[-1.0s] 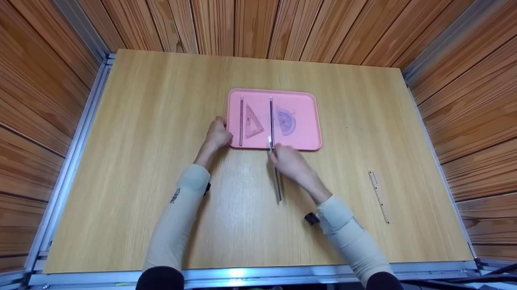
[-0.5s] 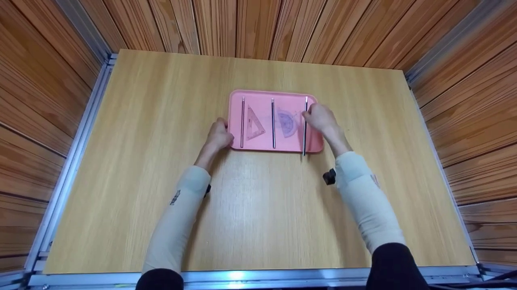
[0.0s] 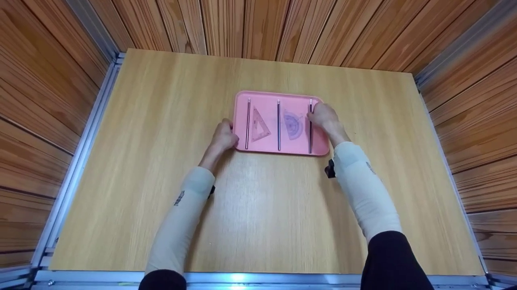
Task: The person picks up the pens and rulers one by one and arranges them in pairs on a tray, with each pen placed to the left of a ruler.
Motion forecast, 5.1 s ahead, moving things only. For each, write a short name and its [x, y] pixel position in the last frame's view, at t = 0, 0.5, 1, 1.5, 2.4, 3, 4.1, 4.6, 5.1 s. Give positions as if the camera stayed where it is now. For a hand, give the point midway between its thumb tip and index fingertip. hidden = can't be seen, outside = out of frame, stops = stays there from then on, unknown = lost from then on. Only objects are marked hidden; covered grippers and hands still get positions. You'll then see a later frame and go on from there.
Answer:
dark pencil with eraser tip: [311, 126] [307, 129] [300, 128] stops
clear straight ruler: [386, 202] [386, 202] [386, 202] [386, 202] hidden hidden [384, 207] [382, 203] [367, 183]
right hand: [313, 117] [309, 119] [304, 119] [307, 119] [326, 120] [364, 152] [385, 202] [382, 197] [370, 177]

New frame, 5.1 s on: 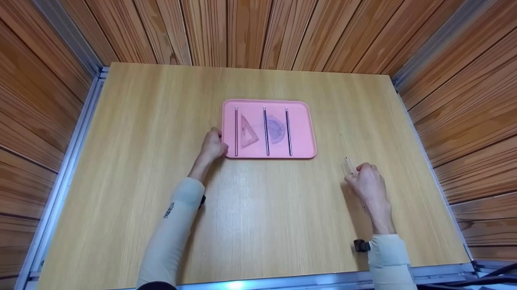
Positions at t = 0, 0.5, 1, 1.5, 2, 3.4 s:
clear straight ruler: [355, 179] [330, 140] [310, 127] [301, 133] stops
right hand: [358, 174] [333, 137] [313, 122] [303, 127] [303, 128] unknown

